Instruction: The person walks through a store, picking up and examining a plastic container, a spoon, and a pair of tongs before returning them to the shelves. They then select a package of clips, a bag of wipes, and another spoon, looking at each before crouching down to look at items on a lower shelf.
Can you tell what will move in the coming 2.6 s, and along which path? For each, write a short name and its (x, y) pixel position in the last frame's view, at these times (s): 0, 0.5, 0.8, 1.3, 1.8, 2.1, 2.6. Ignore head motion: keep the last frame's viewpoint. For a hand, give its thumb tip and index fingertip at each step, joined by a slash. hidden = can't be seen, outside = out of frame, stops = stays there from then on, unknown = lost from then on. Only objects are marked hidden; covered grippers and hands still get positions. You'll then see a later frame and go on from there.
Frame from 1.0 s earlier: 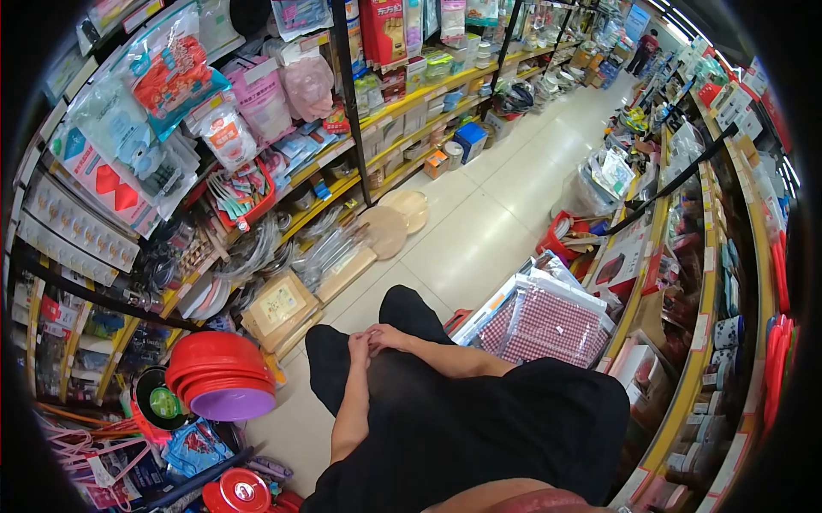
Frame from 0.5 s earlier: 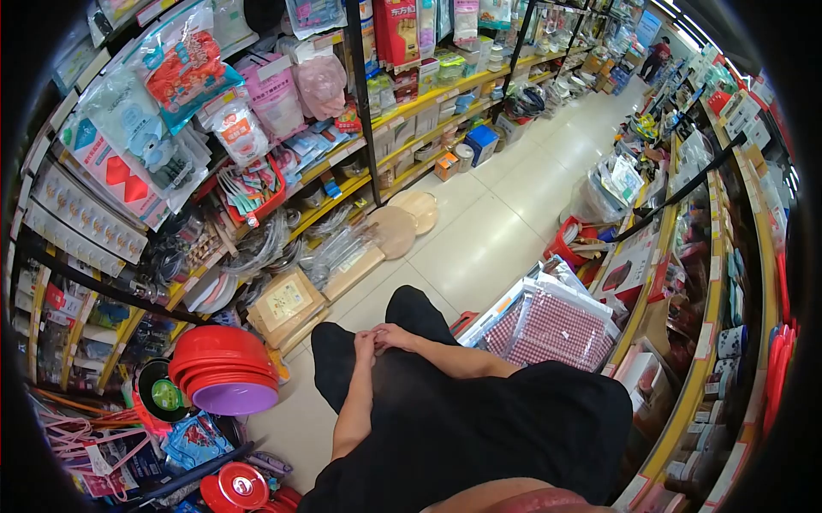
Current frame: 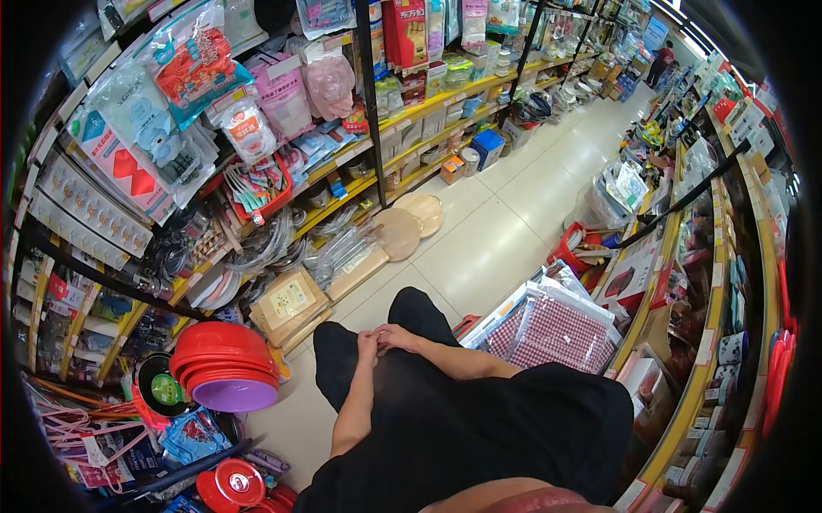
left hand: (378, 332)/(375, 331) (378, 332)/(375, 332) (378, 331)/(375, 331) (377, 326)/(374, 326) (358, 276)/(355, 275) (346, 269)/(344, 267) (358, 248)/(356, 246)
right hand: (378, 340)/(373, 334) (378, 340)/(373, 335) (378, 338)/(373, 334) (375, 331)/(371, 325) (355, 282)/(354, 277) (347, 276)/(342, 265) (365, 255)/(363, 244)

